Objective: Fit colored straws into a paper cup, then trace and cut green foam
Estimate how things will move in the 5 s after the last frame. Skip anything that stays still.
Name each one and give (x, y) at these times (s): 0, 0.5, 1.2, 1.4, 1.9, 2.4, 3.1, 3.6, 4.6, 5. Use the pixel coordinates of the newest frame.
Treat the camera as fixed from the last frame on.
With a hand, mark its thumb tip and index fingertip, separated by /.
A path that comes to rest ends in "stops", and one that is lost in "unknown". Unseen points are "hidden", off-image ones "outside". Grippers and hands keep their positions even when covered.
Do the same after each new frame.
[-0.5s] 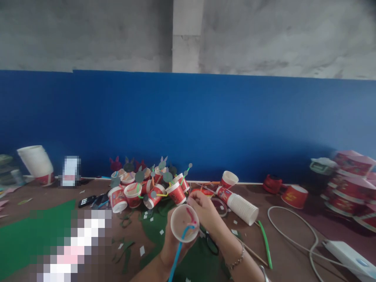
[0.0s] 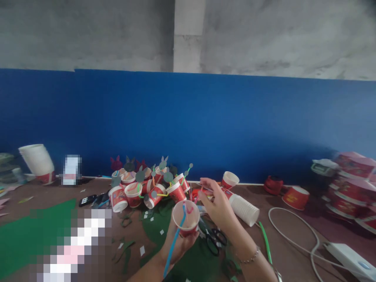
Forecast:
red paper cup: (186, 219) (189, 218) (191, 220) (191, 221) (189, 223) (191, 227) (191, 229) (182, 215) (188, 221) (191, 227)
blue bendy straw: (175, 241) (168, 218) (172, 217) (172, 218) (170, 220) (176, 222) (176, 227) (164, 218) (168, 216) (172, 213)
pink bendy straw: (192, 210) (199, 216) (209, 225) (211, 227) hidden hidden hidden (196, 207) (194, 214) (196, 217)
left hand: (189, 223)/(191, 212) (198, 233)/(192, 208) (200, 231)/(194, 214) (199, 230)/(194, 213) (199, 231)/(195, 216) (204, 241)/(199, 220) (207, 246)/(201, 224) (187, 219)/(187, 211) (196, 230)/(193, 213) (196, 237)/(196, 225)
right hand: (201, 192)/(200, 182) (194, 210)/(194, 214) (193, 203)/(196, 211) (194, 202)/(196, 208) (200, 216)/(185, 216) (193, 225)/(188, 230) (194, 231)/(191, 235) (203, 198)/(197, 195) (196, 213)/(188, 209) (198, 216)/(191, 216)

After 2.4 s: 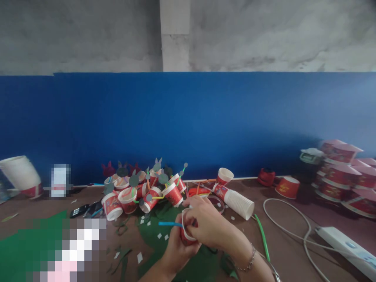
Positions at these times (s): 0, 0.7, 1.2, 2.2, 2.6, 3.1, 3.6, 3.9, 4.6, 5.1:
red paper cup: (187, 227) (187, 230) (178, 216) (184, 221) (188, 228) (183, 217) (182, 215) (181, 217) stops
blue bendy straw: (172, 224) (173, 230) (160, 221) (164, 219) (167, 215) (162, 227) (174, 239) (176, 244) (183, 237) (182, 241)
pink bendy straw: hidden hidden (192, 206) (190, 214) (191, 217) (193, 213) hidden hidden hidden hidden
left hand: (202, 240)/(195, 220) (204, 246)/(198, 223) (183, 220)/(183, 211) (192, 230)/(190, 213) (193, 237)/(193, 225) (189, 228)/(184, 218) (192, 224)/(179, 206) (189, 222)/(182, 207) (190, 230)/(184, 210) unknown
right hand: (189, 226)/(185, 231) (191, 231)/(187, 236) (198, 197)/(192, 194) (191, 213)/(183, 209) (194, 216)/(187, 216) (196, 199)/(190, 195) (188, 222)/(193, 232) (189, 226)/(193, 229) (190, 221)/(189, 228) (190, 222)/(193, 229)

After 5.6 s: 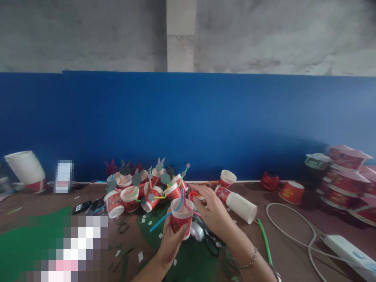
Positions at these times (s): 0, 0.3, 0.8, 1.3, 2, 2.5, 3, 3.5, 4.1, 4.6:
red paper cup: (182, 217) (184, 220) (185, 221) (184, 221) (181, 215) (182, 218) (183, 217) (183, 218) (182, 218) (170, 208)
blue bendy straw: (163, 220) (166, 210) (165, 211) (165, 210) (161, 216) (163, 210) (162, 216) (162, 213) (163, 209) (151, 212)
pink bendy straw: (194, 213) (189, 209) (189, 208) (187, 211) (187, 205) (183, 208) (188, 207) (188, 207) (186, 207) (188, 202)
left hand: (186, 222)/(183, 212) (187, 223)/(184, 213) (188, 224)/(185, 212) (189, 223)/(185, 215) (190, 224)/(182, 212) (191, 225)/(185, 210) (191, 225)/(185, 214) (191, 225)/(185, 213) (190, 224)/(185, 212) (175, 207)/(173, 201)
right hand: (197, 197)/(189, 185) (194, 203)/(183, 199) (201, 208)/(184, 200) (199, 215)/(179, 204) (201, 208)/(186, 195) (195, 216)/(179, 209) (204, 209)/(185, 190) (204, 212)/(183, 195) (203, 215)/(181, 199) (198, 203)/(195, 208)

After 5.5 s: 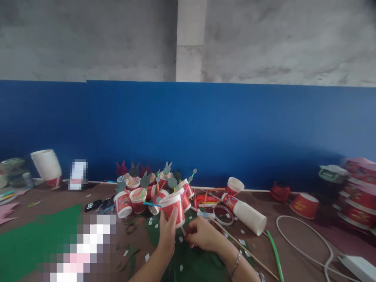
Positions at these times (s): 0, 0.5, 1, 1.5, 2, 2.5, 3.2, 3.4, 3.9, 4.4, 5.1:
red paper cup: (173, 211) (174, 212) (179, 213) (183, 217) (187, 220) (187, 220) (186, 220) (182, 217) (181, 215) (182, 217) (184, 217)
blue bendy straw: (154, 204) (155, 205) (160, 214) (165, 212) (167, 212) (168, 213) (167, 214) (164, 214) (162, 216) (164, 214) (167, 211)
pink bendy straw: (193, 208) (193, 208) (199, 201) (200, 201) (199, 205) (199, 206) (198, 205) (195, 201) stops
left hand: (174, 206)/(169, 199) (178, 209)/(172, 202) (183, 213)/(180, 208) (188, 220)/(189, 219) (192, 225)/(190, 218) (193, 226)/(192, 220) (191, 224)/(192, 218) (186, 217)/(187, 219) (187, 217)/(184, 218) (188, 218)/(186, 219) (186, 214)/(188, 217)
right hand: (190, 239)/(189, 245) (190, 242)/(188, 248) (196, 205)/(194, 202) (198, 207)/(200, 211) (199, 213)/(203, 215) (198, 215)/(200, 211) (194, 214)/(201, 208) (191, 208)/(195, 204) (194, 209)/(194, 217) (197, 211)/(196, 216) (196, 212)/(195, 219)

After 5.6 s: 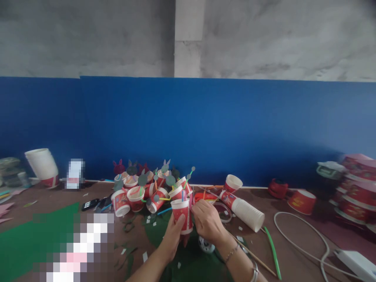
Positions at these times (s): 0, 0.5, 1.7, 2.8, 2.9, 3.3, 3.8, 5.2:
red paper cup: (182, 215) (181, 212) (194, 210) (192, 212) (192, 211) (189, 214) (189, 215) (191, 212)
blue bendy straw: (166, 210) (162, 212) (175, 202) (177, 201) (178, 201) (178, 200) (179, 201) (173, 202)
pink bendy straw: (193, 200) (196, 200) (204, 192) (204, 195) (205, 194) (205, 197) stops
left hand: (184, 212)/(186, 216) (186, 214)/(183, 211) (178, 203)/(179, 205) (179, 204)/(182, 215) (180, 206)/(181, 215) (179, 207)/(178, 214) (180, 206)/(182, 209) (177, 207)/(179, 211)
right hand: (194, 212)/(193, 218) (187, 211)/(184, 203) (197, 202)/(191, 199) (194, 205)/(189, 201) (194, 206)/(189, 201) (192, 209)/(187, 200) (192, 210)/(187, 200) (190, 208)/(190, 202)

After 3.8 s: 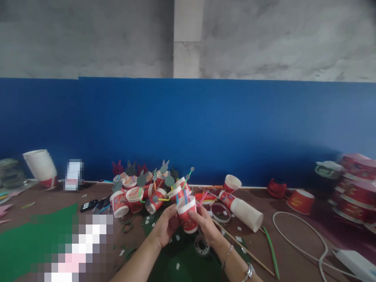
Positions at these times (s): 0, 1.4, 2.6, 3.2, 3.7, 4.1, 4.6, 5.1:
pink bendy straw: (203, 197) (203, 198) (203, 198) (203, 197) (204, 197) (205, 196) (196, 201) (196, 197)
left hand: (179, 207)/(181, 209) (176, 208)/(177, 211) (179, 214)/(180, 220) (179, 214)/(179, 225) (180, 215)/(180, 226) (176, 210)/(181, 207) (179, 200)/(179, 199) (174, 199)/(179, 196)
right hand: (190, 210)/(186, 201) (188, 209)/(188, 202) (191, 207)/(189, 208) (192, 207)/(188, 209) (192, 207)/(188, 208) (195, 204)/(190, 201) (185, 219)/(183, 207) (188, 210)/(185, 203)

